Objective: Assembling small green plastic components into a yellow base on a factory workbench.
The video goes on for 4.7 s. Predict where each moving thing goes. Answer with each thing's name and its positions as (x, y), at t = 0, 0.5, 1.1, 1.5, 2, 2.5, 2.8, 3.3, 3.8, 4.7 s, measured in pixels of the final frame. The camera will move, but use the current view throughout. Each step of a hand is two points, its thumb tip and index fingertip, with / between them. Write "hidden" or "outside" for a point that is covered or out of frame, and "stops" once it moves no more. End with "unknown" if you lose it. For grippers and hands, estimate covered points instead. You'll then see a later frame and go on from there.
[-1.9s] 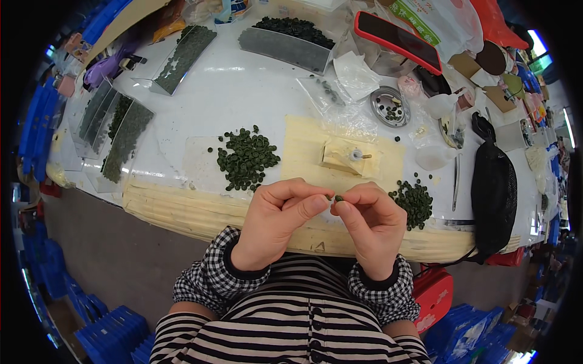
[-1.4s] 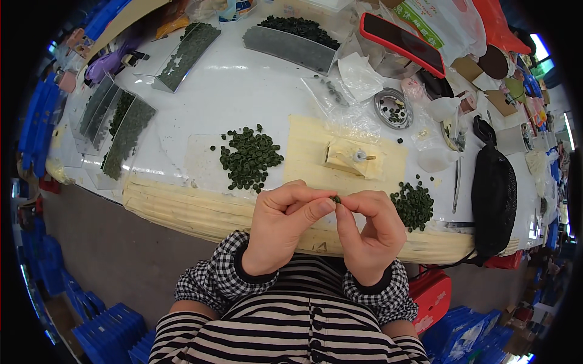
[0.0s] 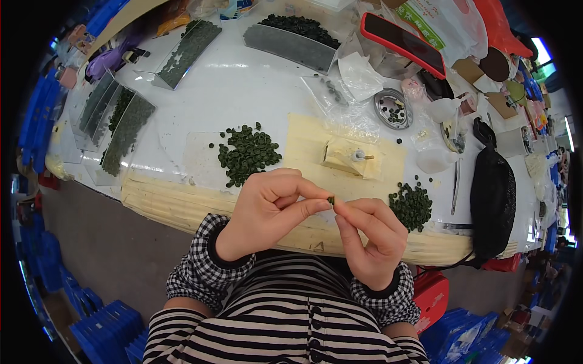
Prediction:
small green plastic disc assembly: (331, 200) (334, 197) (333, 204) (332, 203) (329, 204) (331, 204) (331, 204) (331, 203) (322, 185) hidden
short wooden applicator stick: (369, 157) (369, 157) (369, 157) (369, 157) (369, 157) (369, 157) (369, 157) (369, 157) (367, 157) (359, 184)
left hand: (321, 207)/(324, 197) (323, 202)/(329, 185) (322, 210)/(332, 197) (323, 211)/(329, 195) (319, 209)/(324, 199) (320, 209)/(327, 198) (320, 211)/(326, 197) (319, 209)/(328, 196) (312, 188)/(325, 182) unknown
right hand: (338, 218)/(337, 201) (337, 216)/(338, 197) (337, 221)/(336, 203) (337, 217)/(334, 200) (333, 221)/(330, 203) (334, 219)/(331, 203) (335, 219)/(331, 203) (333, 219)/(331, 201) (371, 164)/(377, 151) (366, 183)/(365, 176)

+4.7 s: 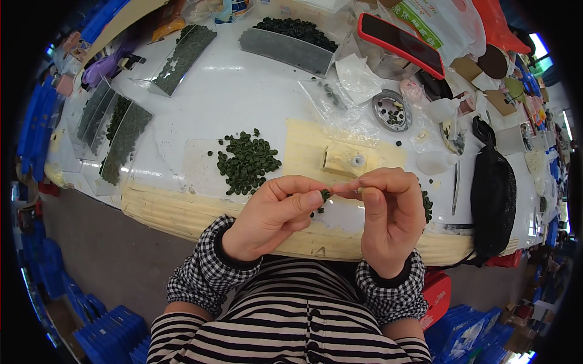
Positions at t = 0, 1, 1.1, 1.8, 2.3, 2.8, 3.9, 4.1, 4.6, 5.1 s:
small green plastic disc assembly: hidden (329, 196) (329, 195) (330, 199) (330, 199) (330, 199) (332, 203) (331, 203) (334, 203) (333, 212)
short wooden applicator stick: (359, 191) (366, 165) stops
right hand: (366, 189)/(365, 182) (343, 213)/(344, 193) (338, 216)/(338, 194) (334, 218)/(334, 197) (334, 222)/(333, 199) (333, 223)/(334, 201) (334, 225)/(334, 202) (334, 224)/(333, 203) (348, 218)/(349, 198) (374, 216)/(377, 206)

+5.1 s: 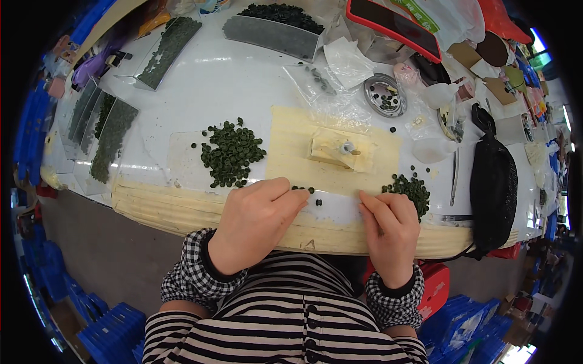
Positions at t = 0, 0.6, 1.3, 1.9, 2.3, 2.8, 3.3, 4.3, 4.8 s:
small green plastic disc assembly: (319, 202) (319, 202) (319, 202) (325, 210) (324, 217) (322, 219) stops
left hand: (301, 205)/(304, 194) (241, 164)/(259, 151) (241, 163)/(270, 160) (277, 184)/(292, 187) unknown
right hand: (367, 207)/(370, 196) (361, 207)/(364, 196) (333, 214)/(340, 198) (329, 217)/(335, 205) (326, 221)/(334, 212) (325, 224)/(333, 213) (325, 221)/(330, 208) (324, 219)/(328, 211) (323, 220)/(327, 212)

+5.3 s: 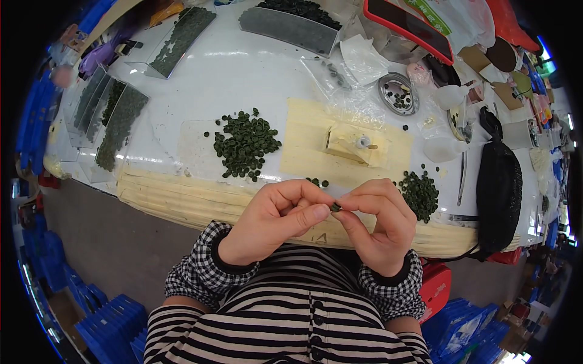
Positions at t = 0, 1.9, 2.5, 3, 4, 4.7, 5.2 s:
small green plastic disc assembly: (335, 207) (332, 196) (333, 201) (335, 200) (335, 202) stops
left hand: (322, 208)/(333, 206) (323, 201)/(336, 186) (326, 210)/(330, 191) stops

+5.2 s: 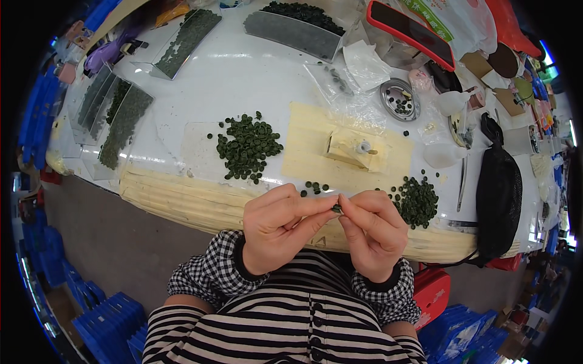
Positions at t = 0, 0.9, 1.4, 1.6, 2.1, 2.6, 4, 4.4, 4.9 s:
small green plastic disc assembly: (337, 208) (337, 206) (327, 194) stops
left hand: (328, 214)/(332, 195) (327, 211)/(333, 200) (318, 201)/(327, 187) (295, 188)/(299, 176) (261, 164)/(271, 145) (308, 165)/(333, 177) (329, 189)/(349, 180) (338, 212)/(351, 214) (298, 169)/(304, 165)
right hand: (339, 216)/(340, 197) (372, 209)/(380, 188) (379, 209)/(383, 196) (371, 209)/(375, 200) (370, 207)/(376, 202) (362, 215)/(369, 206) (408, 215)/(418, 203) (353, 221)/(360, 208) (379, 195)/(387, 192)

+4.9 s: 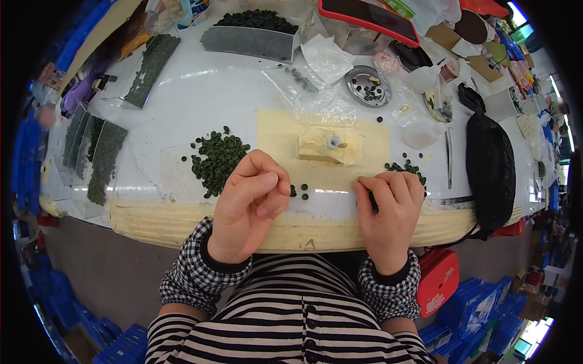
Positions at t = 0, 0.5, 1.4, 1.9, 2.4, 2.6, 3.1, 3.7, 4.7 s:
small green plastic disc: (307, 195) (306, 194) (289, 187) (303, 207) (313, 203) (318, 201) (319, 203) (319, 202) (325, 197)
small green plastic disc: hidden hidden (344, 195) (342, 197) (340, 199) (339, 200) (333, 199) (323, 202) (328, 196)
left hand: (269, 177)/(274, 172) (298, 198)/(313, 182) (261, 153)/(317, 155) (260, 155)/(328, 161) (310, 204)/(328, 203) (307, 203)/(322, 194) (311, 209)/(317, 196) (310, 208)/(316, 198) (311, 204)/(320, 188)
right hand: (361, 187)/(368, 182) (353, 204)/(355, 189) (338, 204)/(343, 191) (318, 214)/(314, 195) (328, 211)/(327, 202) (333, 206)/(341, 198) (330, 210)/(333, 198) (324, 208)/(331, 202) (329, 216)/(329, 197)

